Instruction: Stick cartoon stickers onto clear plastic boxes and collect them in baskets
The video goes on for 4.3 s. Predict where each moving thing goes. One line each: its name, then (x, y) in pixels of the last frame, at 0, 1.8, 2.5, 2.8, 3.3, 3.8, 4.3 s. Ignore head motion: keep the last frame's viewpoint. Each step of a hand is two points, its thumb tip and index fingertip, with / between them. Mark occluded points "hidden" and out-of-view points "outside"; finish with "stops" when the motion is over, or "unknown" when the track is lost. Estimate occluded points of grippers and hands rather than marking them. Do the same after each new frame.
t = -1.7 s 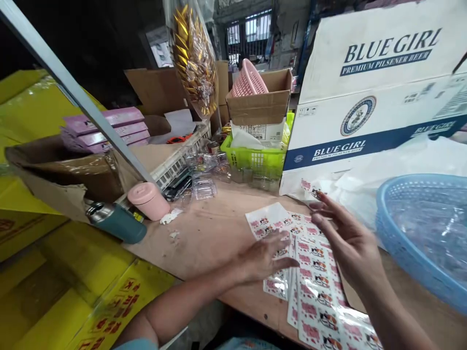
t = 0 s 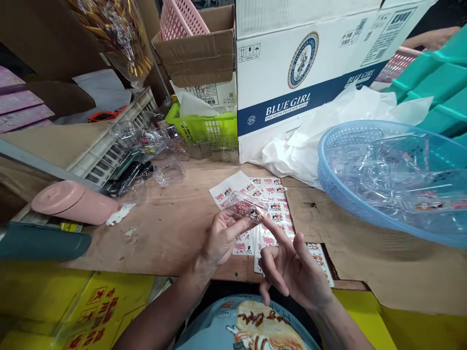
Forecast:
cartoon sticker sheet: (233, 194) (234, 203) (224, 195) (228, 190) (234, 200) (243, 210) (244, 212)
cartoon sticker: hidden hidden hidden hidden (233, 182) (242, 181) (242, 187)
left hand: (256, 219)/(258, 211) (222, 183)/(215, 177) (224, 176)/(224, 177) (224, 188)/(224, 186) (227, 192)/(226, 187) (233, 200)/(232, 196) (232, 203)/(232, 198)
right hand: (295, 231)/(258, 218) (353, 147)/(355, 130) (235, 175)/(231, 173) (226, 184)/(225, 183) (239, 183)/(239, 182) (251, 177)/(246, 188) (242, 186)/(242, 195)

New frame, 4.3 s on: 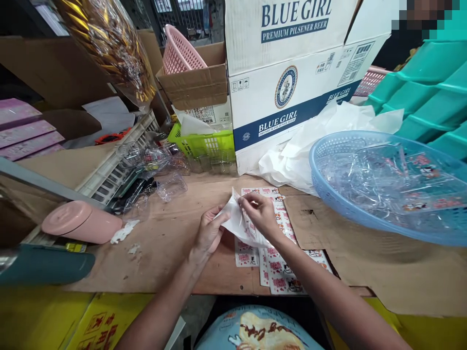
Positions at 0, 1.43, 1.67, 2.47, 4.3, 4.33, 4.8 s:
clear plastic box: (170, 186) (218, 216) (206, 213) (235, 224) (236, 221) (243, 221) hidden
cartoon sticker sheet: (244, 222) (230, 214) stops
cartoon sticker: (242, 198) hidden (268, 164) (246, 223) (241, 224) (246, 226) hidden
left hand: (233, 214)/(233, 209) (200, 217)/(211, 207) (200, 208)/(200, 203) (242, 225)/(241, 214) (239, 228)/(248, 225) (243, 230)/(253, 227) (204, 188)/(202, 174)
right hand: (242, 198)/(242, 206) (230, 197)/(229, 185) (241, 196)/(256, 172) (277, 252)/(256, 222) (256, 240)/(270, 209) (258, 239)/(271, 208) unknown

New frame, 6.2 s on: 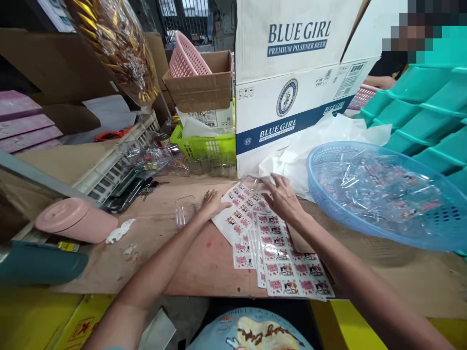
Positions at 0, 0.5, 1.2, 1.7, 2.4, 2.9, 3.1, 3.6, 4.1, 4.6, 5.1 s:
clear plastic box: (252, 185) (254, 188) (256, 194) (256, 194) (261, 189) (255, 193) (257, 205) (256, 214) (256, 220) stops
cartoon sticker sheet: (235, 213) (228, 231) (234, 235) (228, 236) stops
cartoon sticker: hidden (223, 201) (257, 192) (252, 210) (306, 168) (300, 169) (288, 161) (280, 184) (261, 223) stops
left hand: (231, 205)/(227, 198) (221, 214)/(222, 213) (226, 223)/(222, 210) (242, 209)/(247, 209) (267, 208)/(270, 186) (251, 199)/(254, 199) (262, 217)/(257, 200) (257, 214)/(258, 211) (261, 229)/(261, 217) stops
right hand: (262, 192)/(259, 183) (230, 207)/(226, 202) (265, 188)/(260, 191) (263, 220)/(260, 212) (272, 215)/(303, 179) (271, 209)/(297, 176) (265, 217)/(290, 170) (280, 213)/(281, 192) (282, 246)/(268, 227) (282, 245)/(267, 228) (279, 243)/(265, 227)

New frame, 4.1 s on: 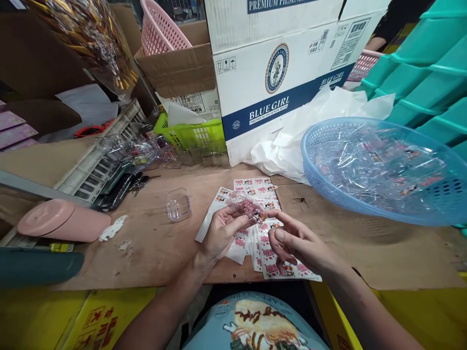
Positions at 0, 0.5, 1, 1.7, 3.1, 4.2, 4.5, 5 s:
clear plastic box: (245, 208) (244, 209) (245, 207) (248, 210) (253, 212) (328, 175) (398, 147) hidden
cartoon sticker: (252, 211) (250, 212) (250, 212) (250, 213) (253, 212) (327, 177) hidden hidden
left hand: (252, 217)/(252, 205) (251, 218)/(253, 208) (252, 218)/(254, 207) (241, 205)/(249, 207) (252, 209)/(255, 207) (256, 197)/(266, 198) (227, 200)/(223, 193) (219, 200)/(215, 199)
right hand: (273, 233)/(261, 214) (273, 232)/(259, 215) (270, 230)/(258, 214) (263, 227)/(256, 218) (257, 210)/(260, 219) (338, 193)/(344, 167) (409, 142)/(432, 118) (222, 189)/(222, 187)

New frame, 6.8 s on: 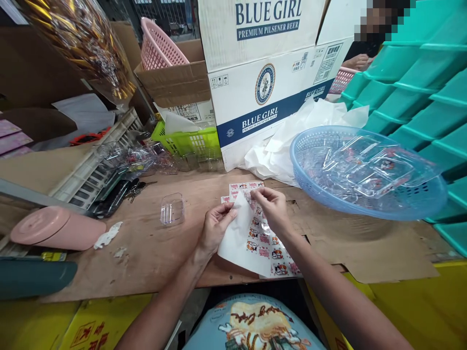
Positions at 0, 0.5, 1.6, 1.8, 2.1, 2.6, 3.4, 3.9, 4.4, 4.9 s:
clear plastic box: (172, 209) (172, 209) (221, 222) (225, 215) (231, 222) stops
cartoon sticker sheet: (245, 236) (239, 244) stops
cartoon sticker: (250, 195) (248, 199) (250, 165) (257, 178) (239, 219) (239, 224) (238, 225) (236, 224) (235, 224) (239, 224)
left hand: (237, 211)/(238, 207) (246, 190)/(252, 189) (212, 223)/(231, 218) (222, 220)/(228, 211) (237, 228)/(238, 216) (238, 231)/(239, 224) (238, 229)/(240, 220) (237, 229)/(240, 219) (237, 230)/(240, 219) (230, 220)/(238, 223)
right hand: (254, 190)/(253, 199) (260, 200)/(260, 193) (226, 219)/(247, 173) (252, 224)/(253, 188) (264, 243)/(246, 224) (261, 243)/(245, 225) (257, 241)/(246, 228) (253, 239)/(244, 228) (246, 239)/(240, 229) (244, 238)/(240, 227)

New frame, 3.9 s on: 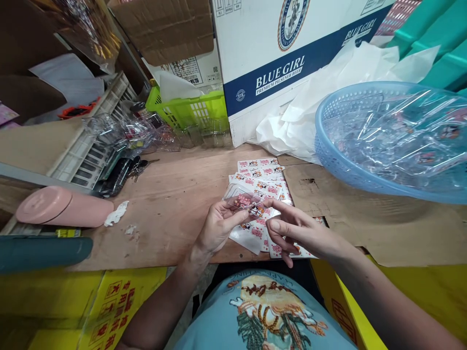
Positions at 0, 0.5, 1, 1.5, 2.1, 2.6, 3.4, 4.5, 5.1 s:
clear plastic box: (244, 205) (245, 205) (250, 207) (248, 201) (245, 200) outside outside stops
cartoon sticker sheet: (249, 227) (249, 227) (249, 227) (249, 227) (249, 227) (242, 209) (238, 218) (253, 223) (248, 206)
cartoon sticker: (249, 206) (248, 206) (253, 206) (249, 202) (244, 201) (307, 172) outside stops
cartoon sticker: hidden hidden hidden hidden hidden hidden (245, 171) (249, 177) (261, 161)
left hand: (251, 212)/(255, 201) (251, 213)/(254, 201) (243, 202)/(252, 205) (246, 203)/(251, 197) (240, 199)/(246, 198) (237, 188)/(230, 182) (240, 183)/(242, 182) (250, 185)/(254, 181) (242, 168)/(254, 179)
right hand: (271, 225)/(258, 211) (263, 225)/(254, 212) (260, 223)/(253, 209) (257, 217)/(255, 199) (268, 218)/(265, 188) (459, 100)/outside (250, 176)/(250, 176) (253, 176)/(254, 180) (271, 155)/(270, 156)

